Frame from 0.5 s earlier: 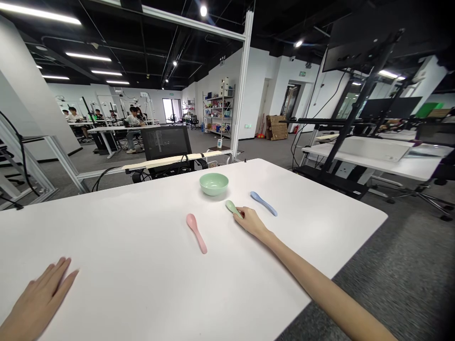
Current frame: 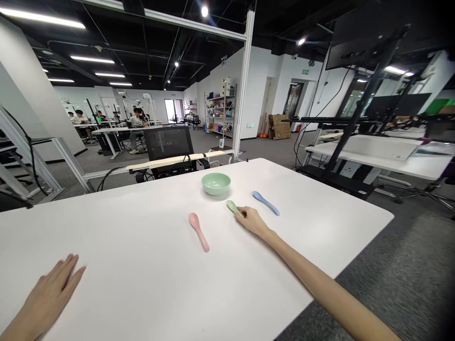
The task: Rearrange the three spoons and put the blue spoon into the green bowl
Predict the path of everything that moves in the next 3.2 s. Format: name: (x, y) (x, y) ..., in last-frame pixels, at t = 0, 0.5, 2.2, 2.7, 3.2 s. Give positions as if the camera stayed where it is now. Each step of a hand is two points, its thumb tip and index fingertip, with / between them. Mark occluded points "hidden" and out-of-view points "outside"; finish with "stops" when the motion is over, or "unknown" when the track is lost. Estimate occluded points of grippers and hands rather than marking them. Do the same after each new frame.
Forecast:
blue spoon: (266, 203) (266, 203) (262, 200) (235, 180) (221, 185)
left hand: (77, 273)/(84, 260) (70, 237)/(82, 228) unknown
right hand: (234, 212)/(241, 218) (242, 205)/(241, 206) (264, 201)/(266, 203) (241, 181)/(242, 185) (225, 177)/(227, 180)

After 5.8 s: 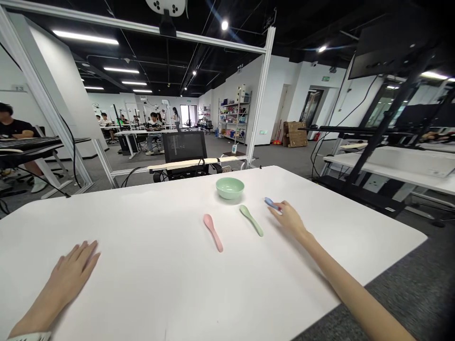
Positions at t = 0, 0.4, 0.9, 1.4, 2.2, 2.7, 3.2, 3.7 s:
green spoon: (251, 220) (232, 218) (220, 225) (206, 222) (217, 231) (217, 231) (221, 229) (221, 229)
pink spoon: (213, 232) (213, 232) (213, 231) (211, 227) (250, 216) stops
right hand: (269, 208)/(271, 206) (236, 217)/(232, 207) (222, 229)/(221, 230) (215, 227)/(213, 230) (254, 220)/(248, 211) (253, 222)/(250, 223) (259, 209)/(258, 207) (282, 209)/(282, 211)

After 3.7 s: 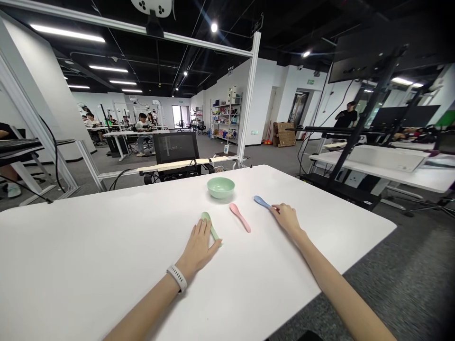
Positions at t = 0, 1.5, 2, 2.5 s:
right hand: (271, 207)/(271, 209) (245, 210)/(240, 206) (245, 210)/(239, 206) (225, 222)/(217, 220)

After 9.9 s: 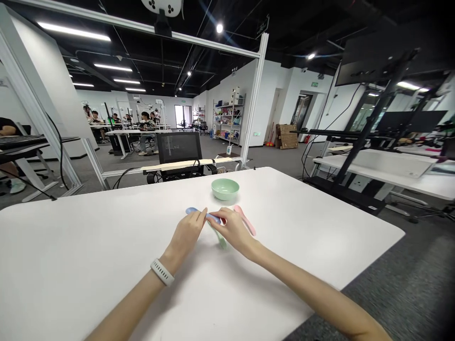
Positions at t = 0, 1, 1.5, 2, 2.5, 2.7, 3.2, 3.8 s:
blue spoon: (207, 216) (210, 231) stops
green spoon: (220, 238) (271, 207) stops
left hand: (201, 222)/(208, 209) (216, 248)/(214, 226) (223, 248)/(217, 225) stops
right hand: (208, 215)/(208, 223) (273, 210)/(269, 208) stops

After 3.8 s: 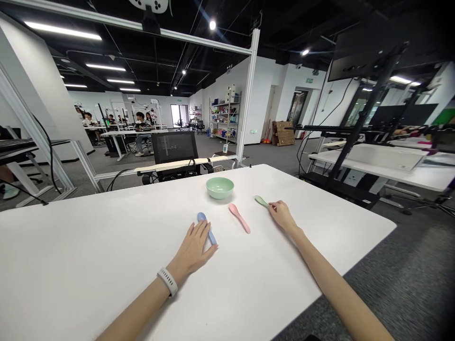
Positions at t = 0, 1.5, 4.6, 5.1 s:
left hand: (216, 246)/(213, 224) (102, 264)/(107, 249) unknown
right hand: (267, 204)/(266, 206) (246, 211)/(241, 207) (246, 208)/(240, 203) (242, 193)/(237, 192)

